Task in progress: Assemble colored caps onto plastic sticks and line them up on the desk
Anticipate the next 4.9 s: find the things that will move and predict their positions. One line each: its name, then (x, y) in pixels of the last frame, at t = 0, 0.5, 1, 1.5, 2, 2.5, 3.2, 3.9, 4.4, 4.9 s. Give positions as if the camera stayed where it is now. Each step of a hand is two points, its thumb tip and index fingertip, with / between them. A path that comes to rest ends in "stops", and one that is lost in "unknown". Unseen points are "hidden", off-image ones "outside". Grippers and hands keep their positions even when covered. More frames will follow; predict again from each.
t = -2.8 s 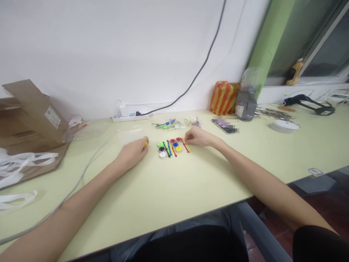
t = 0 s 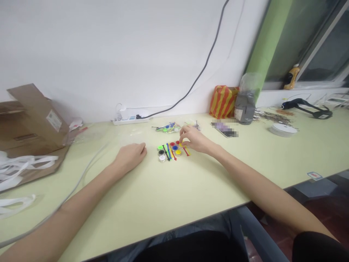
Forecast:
right hand: (181, 144)/(180, 145) (181, 145)/(179, 145) (181, 145)/(179, 146) (180, 145)/(179, 146) (181, 146)/(180, 146) (182, 146)/(180, 146) (191, 141)/(184, 142) (188, 142)/(183, 144) (190, 140)/(184, 140) (171, 127)/(166, 127)

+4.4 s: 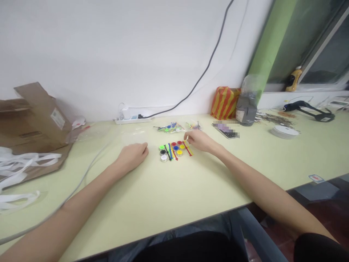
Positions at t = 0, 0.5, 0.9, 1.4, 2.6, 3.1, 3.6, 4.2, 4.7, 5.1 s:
blue plastic stick: hidden hidden hidden (157, 122) (186, 129) (196, 145) (193, 146) (192, 147) (193, 150) (193, 150)
blue round cap: (169, 127) (169, 127) (169, 126) (170, 126) (150, 144) (144, 148) (144, 148) (144, 148) (145, 145) (164, 147)
left hand: (147, 149)/(143, 155) (146, 150)/(144, 155) (146, 151)/(145, 155) (152, 146)/(150, 145) (153, 144)/(150, 148) (147, 148)/(142, 152) (148, 149)/(142, 152) (148, 149)/(143, 152) (150, 146)/(145, 148) (167, 152)/(162, 147)
right hand: (191, 140)/(185, 141) (172, 127)/(167, 126) (170, 126)/(168, 128) (170, 125)/(169, 127) (189, 135)/(191, 136) (196, 145)/(195, 145) (193, 145)/(192, 147) (193, 146)/(191, 147) (189, 140)/(189, 143) (167, 149)/(165, 150)

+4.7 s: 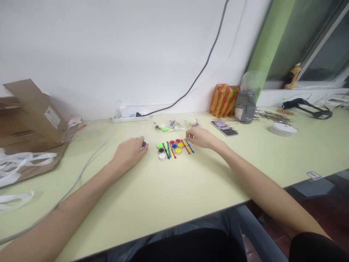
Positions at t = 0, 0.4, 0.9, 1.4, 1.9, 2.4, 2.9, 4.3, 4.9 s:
blue round cap: (143, 144) (162, 146) (177, 141) (184, 148) stops
left hand: (148, 144)/(143, 147) (165, 150)/(160, 146) (153, 145)/(152, 138) (148, 148)/(149, 148) stops
right hand: (187, 139)/(188, 141) (165, 148)/(163, 149) (180, 141)/(179, 142) (187, 148)/(185, 149) (187, 149)/(185, 149) (189, 149)/(186, 149) (193, 142)/(187, 144) (191, 143)/(190, 145) (195, 142)/(192, 144)

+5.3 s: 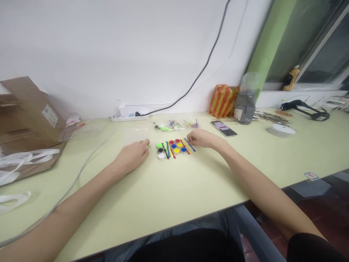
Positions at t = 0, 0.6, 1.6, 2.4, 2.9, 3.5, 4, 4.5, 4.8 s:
green plastic stick: hidden hidden hidden (162, 140) (187, 126) (192, 130) (190, 133) (188, 145) (187, 146)
green round cap: (164, 129) (164, 129) hidden (160, 147) (153, 144) (148, 145) stops
left hand: (148, 149)/(149, 147) (148, 149)/(149, 147) (146, 151)/(148, 150) (166, 151)/(162, 153) (157, 145)/(155, 147) (153, 144)/(148, 146) stops
right hand: (193, 143)/(192, 146) (192, 144)/(190, 145) (164, 131)/(164, 130) (162, 149)/(167, 148) (187, 135)/(189, 136) (198, 141)/(196, 141) (191, 139)/(191, 140) (186, 145)/(186, 146) (186, 144)/(186, 145)

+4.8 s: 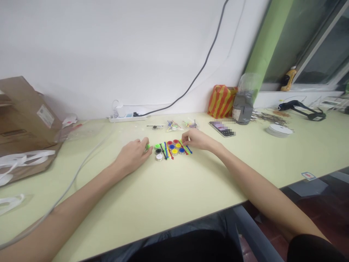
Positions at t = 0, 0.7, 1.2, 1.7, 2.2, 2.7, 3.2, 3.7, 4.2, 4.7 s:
green round cap: (147, 147) (159, 149) (192, 138) (186, 140) stops
white plastic stick: hidden hidden hidden hidden hidden hidden hidden (161, 121) (162, 145) (167, 146)
left hand: (152, 147)/(148, 148) (166, 154)/(159, 149) (148, 145)/(151, 146) (149, 146)/(151, 149) (148, 148)/(150, 149) (145, 152)/(147, 151) (146, 153)/(149, 152) (147, 150)/(150, 145) (164, 154)/(161, 153) (166, 156)/(165, 159)
right hand: (185, 144)/(185, 145) (161, 150)/(162, 152) (196, 137)/(194, 138) (190, 138)/(188, 139) (190, 132)/(188, 134) (159, 131)/(155, 131) (164, 127)/(162, 128) (160, 121)/(161, 123) (164, 149)/(165, 153) (163, 155)/(170, 154)

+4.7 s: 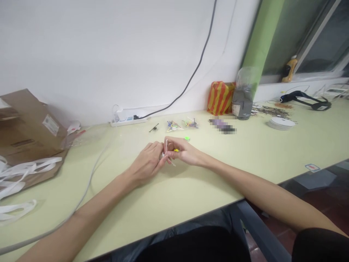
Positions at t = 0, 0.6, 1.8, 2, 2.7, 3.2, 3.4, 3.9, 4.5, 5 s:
white plastic stick: (166, 146) (171, 139) (185, 136) (188, 142) (188, 145) stops
white round cap: (164, 154) (161, 155) (147, 148) (148, 148) (149, 147) (150, 147) (150, 147) (161, 150) (192, 135) (191, 141)
left hand: (167, 156)/(165, 159) (160, 154)/(161, 157) (152, 146)/(147, 149) (153, 146)/(148, 149) (153, 147)/(151, 148) (154, 147)/(151, 148) (154, 147)/(152, 148) (164, 154)/(160, 150) (146, 144)/(144, 149) (142, 149)/(138, 156)
right hand: (163, 155)/(170, 154) (168, 146)/(173, 147) (187, 136)/(187, 138) (187, 140)/(187, 141) (187, 143)/(187, 144) (186, 143)/(187, 144) (185, 139)/(187, 141) (172, 145)/(171, 146) (194, 137)/(192, 139) (194, 141)/(190, 141)

